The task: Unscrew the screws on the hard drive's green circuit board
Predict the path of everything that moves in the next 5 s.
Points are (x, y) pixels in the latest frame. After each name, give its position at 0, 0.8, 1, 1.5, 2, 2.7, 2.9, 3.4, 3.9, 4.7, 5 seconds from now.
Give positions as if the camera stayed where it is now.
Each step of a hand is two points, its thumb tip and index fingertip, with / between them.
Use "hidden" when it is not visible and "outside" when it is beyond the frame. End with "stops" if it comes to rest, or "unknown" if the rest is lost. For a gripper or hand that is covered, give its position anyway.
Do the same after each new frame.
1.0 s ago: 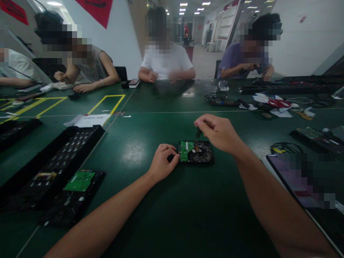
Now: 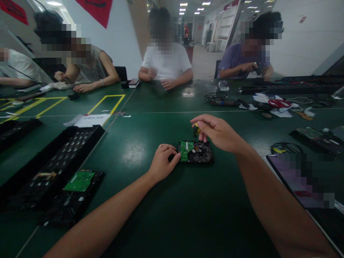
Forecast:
right hand: (197, 123)/(190, 123) (196, 122)/(192, 126) (195, 122)/(191, 127) (198, 122)/(196, 123) (197, 122)/(194, 122) (198, 121)/(195, 128) (197, 122)/(195, 128) (197, 121)/(195, 129) (196, 122)/(197, 130) (197, 121)/(195, 133) (198, 117)/(193, 133)

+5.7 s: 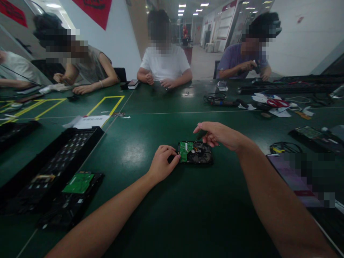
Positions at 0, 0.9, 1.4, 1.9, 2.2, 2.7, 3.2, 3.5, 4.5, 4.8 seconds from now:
right hand: (196, 123)/(195, 133) (196, 125)/(202, 134) (194, 120)/(191, 136) (197, 123)/(204, 131) (197, 121)/(195, 132) (198, 121)/(201, 132) (195, 124)/(191, 135) (195, 123)/(192, 138) (193, 124)/(191, 139) (197, 127)/(203, 137)

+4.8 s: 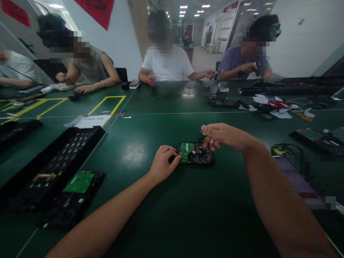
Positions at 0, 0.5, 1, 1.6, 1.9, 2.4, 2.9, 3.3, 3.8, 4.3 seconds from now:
black and yellow screwdriver: (202, 138) (203, 134) (195, 138) (197, 135) (197, 134) (199, 134) (201, 134) (196, 139) (198, 136) (215, 144)
hard drive with green circuit board: (196, 153) (196, 153) (196, 153) (196, 153) (196, 154) (196, 153) (197, 154) (197, 154) (196, 154) (202, 161)
left hand: (180, 156)/(178, 157) (180, 156)/(178, 157) (180, 156)/(179, 157) (180, 156)/(179, 157) (180, 156)/(179, 157) (179, 156)/(179, 155) (180, 156)/(185, 147) (181, 157)/(186, 148) (183, 159)/(185, 149) (185, 161)/(189, 153)
right hand: (198, 128)/(204, 137) (202, 118)/(201, 135) (191, 127)/(198, 139) (195, 120)/(195, 135) (196, 119)/(194, 133) (196, 124)/(198, 135) (199, 119)/(196, 126) (194, 122)/(194, 135) (198, 121)/(192, 129) (212, 141)/(208, 129)

